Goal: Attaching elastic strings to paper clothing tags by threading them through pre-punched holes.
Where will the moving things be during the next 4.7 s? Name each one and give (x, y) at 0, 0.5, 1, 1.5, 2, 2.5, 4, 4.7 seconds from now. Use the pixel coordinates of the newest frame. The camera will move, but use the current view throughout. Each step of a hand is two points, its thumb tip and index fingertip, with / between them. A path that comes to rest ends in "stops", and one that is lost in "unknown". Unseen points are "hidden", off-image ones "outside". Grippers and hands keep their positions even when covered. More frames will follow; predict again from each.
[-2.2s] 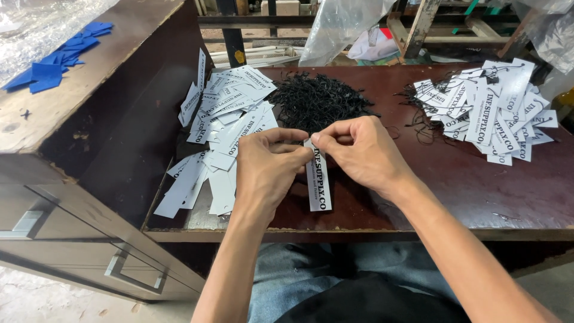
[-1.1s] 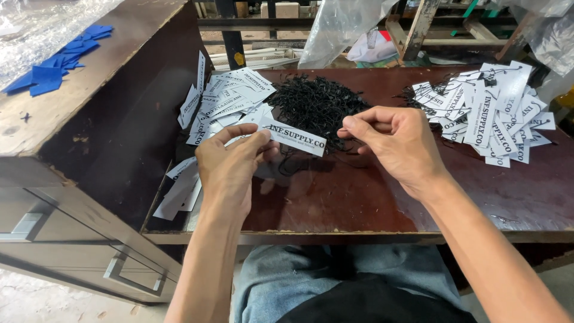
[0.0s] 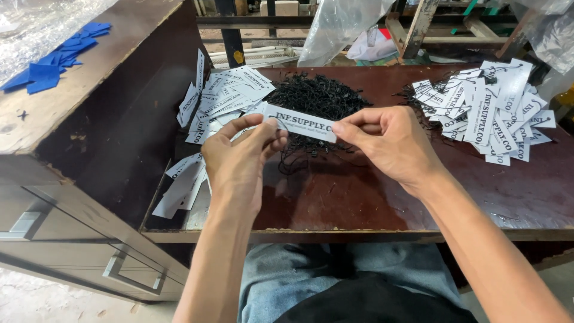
white printed clothing tag: (300, 123) (397, 88) (504, 82) stops
black elastic string: (276, 125) (371, 76) hidden hidden hidden hidden hidden hidden
black elastic string: hidden hidden hidden hidden (321, 137) (319, 135) (339, 97) (315, 103)
left hand: (276, 123)/(266, 120) (274, 129)/(266, 125) (271, 132)/(269, 131) (276, 138)/(278, 132) (306, 134)/(311, 137) (315, 127)/(314, 125) (311, 128)/(315, 135) (269, 107)/(269, 102)
right hand: (337, 128)/(334, 130) (424, 105)/(424, 108) (513, 104)/(519, 110) (356, 130)/(353, 125) (328, 127)/(326, 126) (315, 143)/(315, 135) (373, 59)/(367, 57) (368, 86)/(371, 84)

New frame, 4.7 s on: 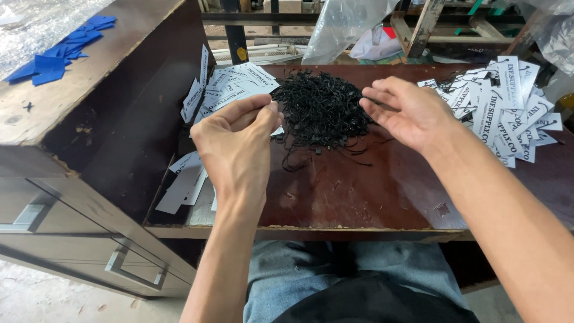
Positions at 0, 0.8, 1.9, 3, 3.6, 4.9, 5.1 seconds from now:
white printed clothing tag: hidden hidden hidden (254, 122) (250, 125) (318, 159) (318, 160)
black elastic string: (321, 101) (318, 128) (337, 135) (321, 142) (321, 141) (325, 123) (325, 123)
left hand: (275, 104)/(275, 99) (325, 135)/(314, 116) (234, 132)/(237, 137) (267, 123)/(253, 114) (249, 118)/(253, 116) (314, 138)/(318, 122) (316, 138)/(320, 121)
right hand: (374, 85)/(376, 83) (321, 111)/(318, 118) (338, 128)/(339, 124) (324, 139)/(322, 137) (324, 134)/(321, 136) (335, 121)/(317, 128) (336, 118)/(319, 128)

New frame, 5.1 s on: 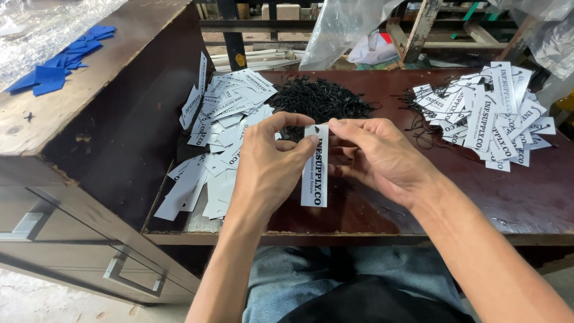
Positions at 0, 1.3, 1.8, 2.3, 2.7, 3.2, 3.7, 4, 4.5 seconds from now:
white printed clothing tag: (315, 166) (321, 145) (300, 133) (280, 131) (275, 128) (298, 133) (306, 140) (347, 108) (495, 80)
black elastic string: (321, 129) (312, 126) (309, 123) (307, 123) (253, 120) (280, 131) (287, 131) (332, 86) hidden
left hand: (312, 145)/(316, 128) (299, 135)/(305, 140) (277, 129)/(287, 138) (257, 128)/(264, 141) (254, 123)/(257, 132) (279, 123)/(282, 133) (287, 123)/(290, 132) (285, 120)/(286, 130) (280, 125)/(283, 137)
right hand: (331, 125)/(315, 135) (329, 121)/(331, 119) (338, 113)/(339, 115) (363, 116)/(365, 115) (374, 126)/(373, 125) (337, 142)/(334, 148) (334, 161)/(332, 168) (369, 140)/(360, 140) (506, 102)/(512, 112)

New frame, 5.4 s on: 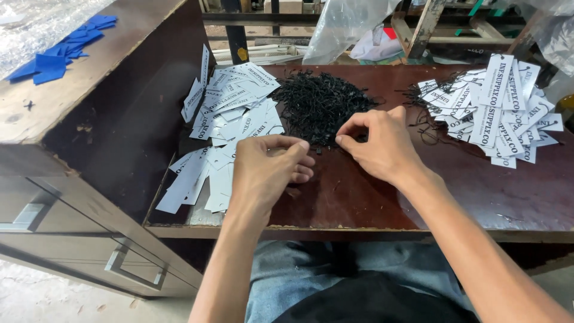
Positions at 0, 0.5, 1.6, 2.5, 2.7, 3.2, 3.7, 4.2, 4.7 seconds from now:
black elastic string: (337, 145) (339, 143) (356, 140) (376, 146) (369, 120) (361, 138) (360, 145) stops
left hand: (304, 145)/(307, 147) (317, 147)/(318, 147) (359, 150)/(367, 147) (372, 206)/(384, 201) (376, 195)/(376, 190) (245, 144)/(234, 136) (251, 146)/(240, 139) (256, 139)/(248, 140) (249, 135)/(241, 133)
right hand: (342, 139)/(337, 136) (343, 136)/(342, 138) (342, 127)/(337, 134) (363, 80)/(365, 90) (364, 84)/(364, 94) (357, 105)/(355, 110) (353, 114)/(350, 119) (352, 118)/(350, 123) (353, 118)/(349, 123)

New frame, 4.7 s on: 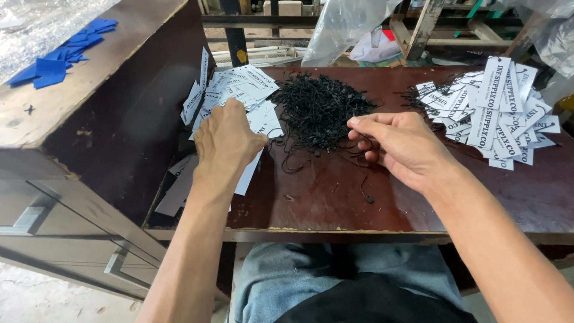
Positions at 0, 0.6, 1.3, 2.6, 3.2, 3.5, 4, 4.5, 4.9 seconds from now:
white printed clothing tag: hidden (244, 134) (236, 120) (314, 158) (317, 158) (318, 157) (321, 150) (322, 160) (316, 158)
black elastic string: (358, 151) (358, 152) (353, 154) (335, 137) (337, 138) (336, 134) (335, 131) (336, 129) (332, 127)
left hand: (248, 138)/(240, 136) (241, 132)/(242, 135) (229, 106)/(233, 100) (308, 145)/(321, 135) (310, 147)/(324, 131) (308, 145)/(322, 129) (312, 143)/(323, 126) (319, 147)/(320, 126) (318, 147)/(319, 130)
right hand: (351, 122)/(347, 127) (350, 124)/(346, 128) (343, 129)/(339, 131) (327, 142)/(330, 142) (330, 139)/(329, 138) (330, 136)/(327, 134) (340, 135)/(329, 131) (338, 125)/(332, 127) (338, 125)/(337, 119)

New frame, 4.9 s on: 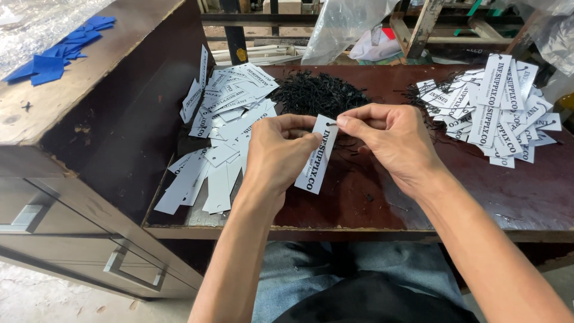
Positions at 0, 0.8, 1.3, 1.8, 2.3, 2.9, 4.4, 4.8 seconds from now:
white printed clothing tag: (317, 154) (291, 142) (265, 136) (248, 130) (255, 126) (302, 121) (430, 94) (430, 94)
black elastic string: (333, 124) (323, 114) (310, 111) (301, 112) (244, 104) (287, 101) hidden hidden
left hand: (318, 144)/(319, 128) (282, 127)/(279, 117) (255, 124)/(248, 112) (242, 120)/(230, 110) (245, 116)/(236, 109) (291, 114)/(287, 110) (311, 127)/(315, 123) (321, 147)/(318, 136)
right hand: (338, 122)/(337, 116) (355, 112)/(353, 110) (359, 113)/(357, 110) (359, 118)/(358, 115) (344, 140)/(344, 133) (326, 143)/(327, 144) (415, 110)/(416, 110) (398, 117)/(392, 110)

